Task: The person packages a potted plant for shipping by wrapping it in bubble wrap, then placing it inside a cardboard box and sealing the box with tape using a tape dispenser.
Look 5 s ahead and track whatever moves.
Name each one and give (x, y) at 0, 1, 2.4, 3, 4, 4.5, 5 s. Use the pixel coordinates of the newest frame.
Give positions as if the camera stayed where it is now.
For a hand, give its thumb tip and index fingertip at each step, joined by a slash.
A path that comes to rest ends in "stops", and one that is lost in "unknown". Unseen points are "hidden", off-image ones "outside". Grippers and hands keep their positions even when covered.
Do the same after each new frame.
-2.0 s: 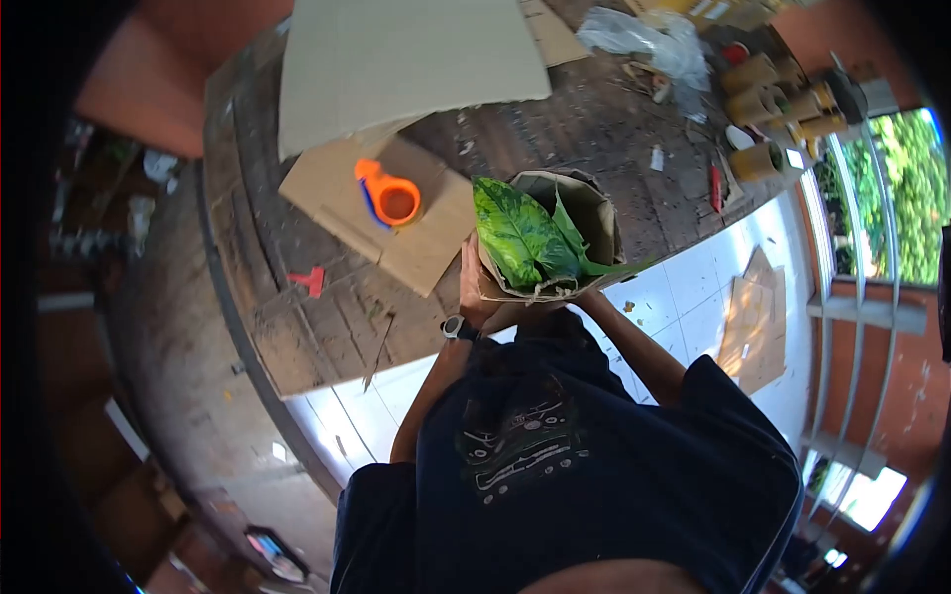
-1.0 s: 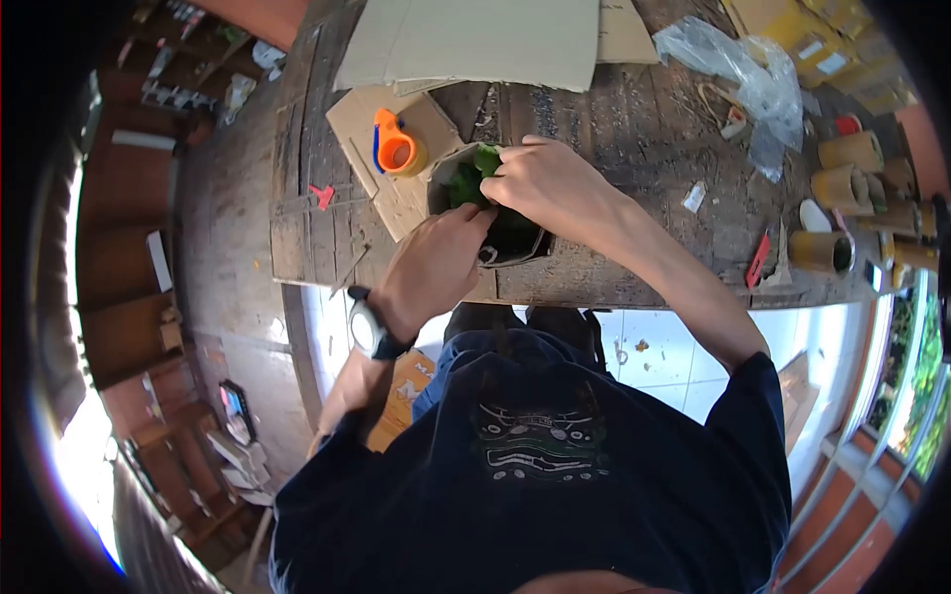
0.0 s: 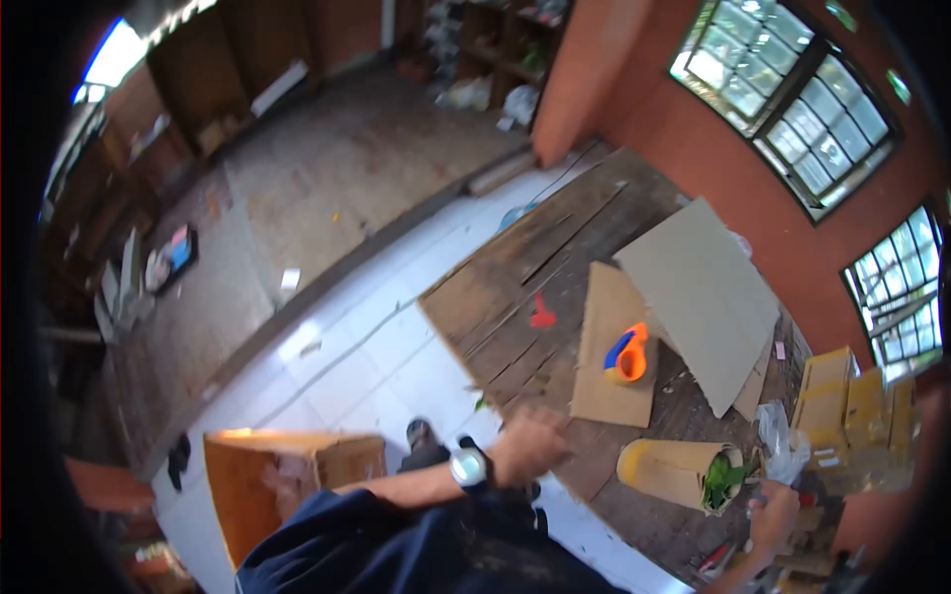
small white label roll: hidden hidden hidden outside (484, 3) (487, 38) (457, 55)
left hand: (560, 464)/(565, 434) (281, 261)/(281, 260) (420, 29)/(426, 28) outside outside outside (554, 20)/(557, 20)
right hand: (752, 498)/(762, 479) (316, 287)/(322, 279) outside outside outside (490, 38)/(495, 40) (462, 53)/(464, 58)

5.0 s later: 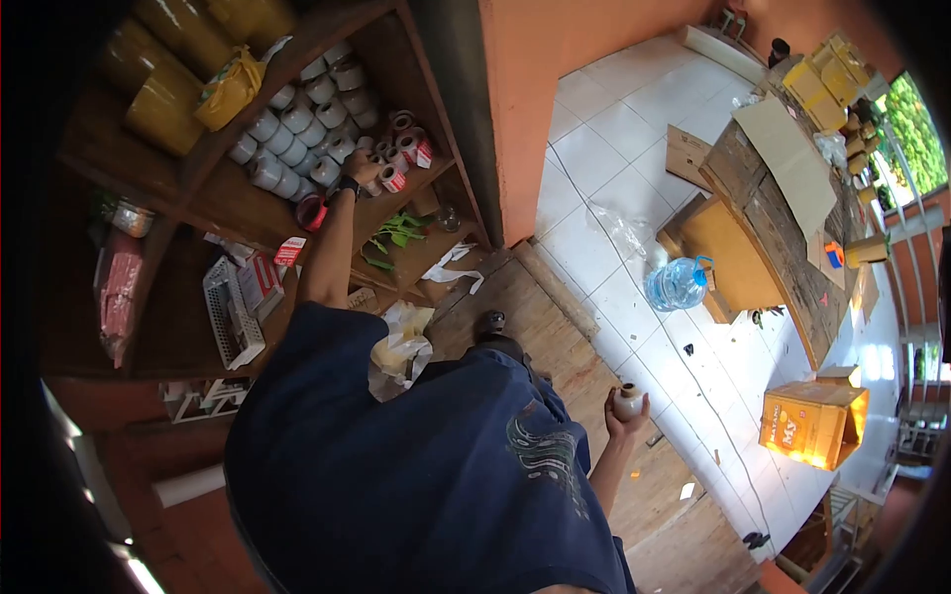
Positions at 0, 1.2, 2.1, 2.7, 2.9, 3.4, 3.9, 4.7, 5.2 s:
small white label roll: (629, 401) hidden hidden (595, 201) (720, 369) (856, 533) (879, 481) (919, 354) (885, 307)
small white label roll: hidden hidden hidden (517, 226) (653, 337) (820, 522) (844, 474) (912, 344) (859, 308)
small white label roll: hidden (312, 152) (323, 159) (495, 236) (652, 335) (790, 419) (870, 425) (868, 347) (881, 282)
small brownish-white label roll: hidden hidden hidden hidden (642, 337) (777, 416) (860, 424) (861, 349) (876, 284)
left hand: (383, 165)/(375, 158) (326, 146)/(315, 137) (347, 159)/(327, 146) (479, 225)/(489, 205) (646, 303)/(660, 316) (799, 402)/(790, 414) (874, 412)/(870, 420) (865, 337)/(863, 341) (879, 276)/(877, 277)
right hand: (649, 394)/(631, 387) (340, 213)/(327, 193) (392, 152)/(382, 147) (566, 240)/(563, 220) (695, 358)/(687, 354) (841, 535)/(844, 521) (864, 486)/(860, 479) (920, 350)/(919, 341) (873, 300)/(870, 301)

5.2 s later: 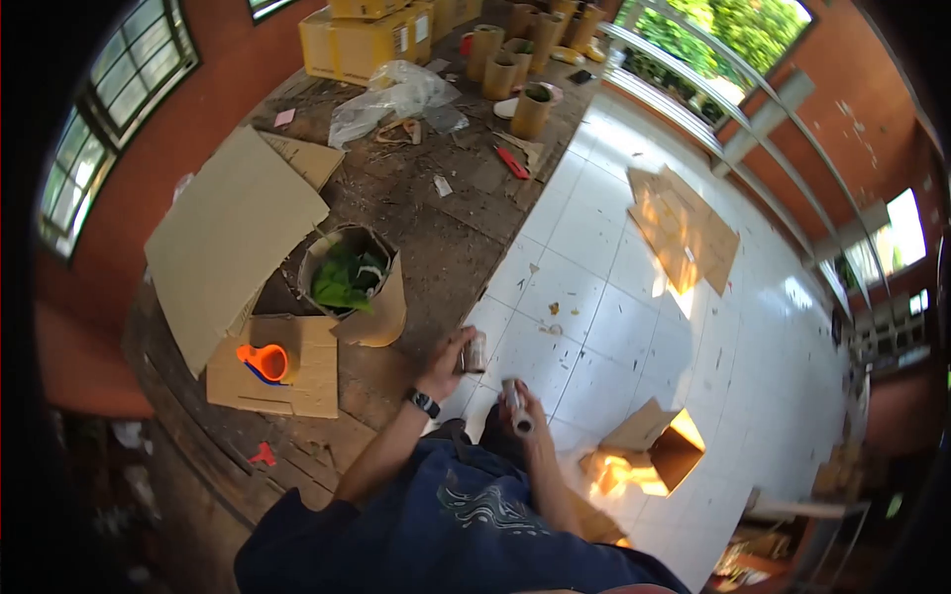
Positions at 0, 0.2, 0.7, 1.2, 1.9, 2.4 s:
small white label roll: (520, 417) (601, 374) (606, 227) (475, 132) (459, 98) (459, 98)
small white label roll: (511, 394) (596, 372) (600, 238) (466, 187) (466, 187) (472, 196)
small white label roll: (467, 353) (456, 224) (423, 193) stops
small brownish-white label roll: (477, 352) (472, 247) (442, 196) stops
left hand: (469, 330)/(472, 333) (473, 221)/(464, 223) (444, 272)/(427, 266) (458, 213)/(435, 209) (414, 199)/(410, 204) (429, 192)/(408, 198)
right hand: (521, 380)/(506, 388) (604, 358)/(593, 362) (599, 215)/(592, 221) (472, 146)/(472, 147) (495, 160)/(487, 144) (483, 188)/(469, 181)

